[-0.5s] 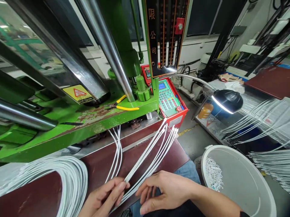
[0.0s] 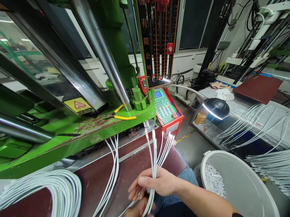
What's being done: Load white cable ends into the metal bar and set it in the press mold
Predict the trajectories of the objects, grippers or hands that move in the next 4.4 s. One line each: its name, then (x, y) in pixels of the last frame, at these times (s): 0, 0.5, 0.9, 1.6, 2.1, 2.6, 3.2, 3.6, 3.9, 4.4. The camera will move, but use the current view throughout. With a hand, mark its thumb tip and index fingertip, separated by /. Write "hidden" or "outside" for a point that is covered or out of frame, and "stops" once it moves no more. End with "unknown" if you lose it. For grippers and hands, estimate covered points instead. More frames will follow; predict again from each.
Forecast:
flat metal bar: (136, 151) (136, 151) (136, 151) (136, 151) (136, 151) (136, 151) (134, 152) (132, 153) (132, 149) (141, 143)
bunch of white cables: (153, 175) (158, 173) (170, 178) (162, 177) (166, 186) (167, 195) (157, 193) (154, 190) (152, 190) (154, 187)
right hand: (140, 179)/(130, 191) (149, 169)/(137, 180) (160, 150)/(147, 155) (157, 153)/(160, 157) (164, 174)/(167, 172) (147, 185)/(141, 172) (134, 159)/(138, 151) (134, 155)/(137, 148) (134, 151)/(138, 146) (139, 147)/(137, 142)

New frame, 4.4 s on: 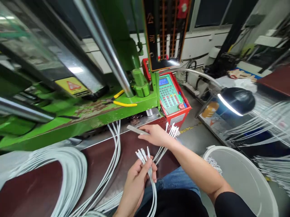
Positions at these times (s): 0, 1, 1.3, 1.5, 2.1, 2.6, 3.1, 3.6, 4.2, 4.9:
flat metal bar: (141, 132) (141, 141) (141, 141) (141, 141) (141, 142) (141, 142) (140, 142) (141, 141) (141, 143) (140, 140)
bunch of white cables: (151, 178) (148, 184) (148, 184) (146, 185) (147, 183) (143, 185) (142, 187) (140, 188) stops
left hand: (152, 160)/(154, 159) (150, 157)/(154, 162) (150, 157)/(153, 162) (148, 157)/(151, 162) (147, 155)/(150, 158) (144, 156)/(146, 162) (143, 155)/(144, 160) (137, 155)/(140, 158) (136, 155)/(139, 158) (132, 156)/(134, 159)
right hand: (139, 137)/(137, 131) (136, 139)/(130, 138) (135, 140)/(130, 138) (135, 141)/(130, 139) (135, 142)/(130, 139) (136, 141)/(131, 138) (136, 142)/(131, 139) (137, 140)/(133, 138) (136, 142)/(132, 139) (138, 139)/(133, 137)

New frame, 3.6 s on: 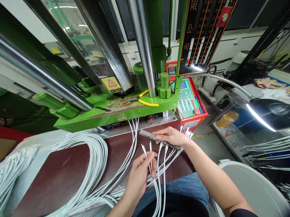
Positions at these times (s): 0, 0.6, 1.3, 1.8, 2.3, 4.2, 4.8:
flat metal bar: (159, 139) (158, 142) (158, 139) (156, 139) (156, 134) (121, 152) (121, 152)
bunch of white cables: (159, 183) (158, 183) (158, 182) (155, 180) (158, 172) (150, 165) (150, 165)
bunch of white cables: (132, 153) (132, 153) (132, 153) (132, 153) (132, 153) (133, 152) (141, 164)
left hand: (154, 152)/(156, 155) (154, 152)/(155, 155) (150, 152)/(151, 156) (149, 150)/(150, 153) (136, 138)/(136, 139) (122, 137)/(134, 140) (118, 125)/(123, 133)

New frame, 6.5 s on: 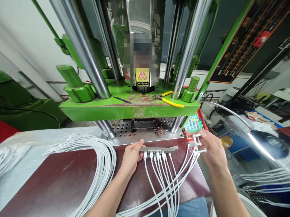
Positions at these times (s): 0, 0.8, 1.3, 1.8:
flat metal bar: (158, 149) (168, 158) (149, 139) (146, 144)
bunch of white cables: (159, 183) (174, 198) (162, 192) outside
left hand: (145, 139)/(146, 149) (161, 144)/(162, 153) (171, 193)/(181, 209) (52, 146)/(50, 167)
right hand: (201, 133)/(195, 137) (172, 162)/(168, 153) (153, 137)/(153, 140) (149, 146)/(151, 143)

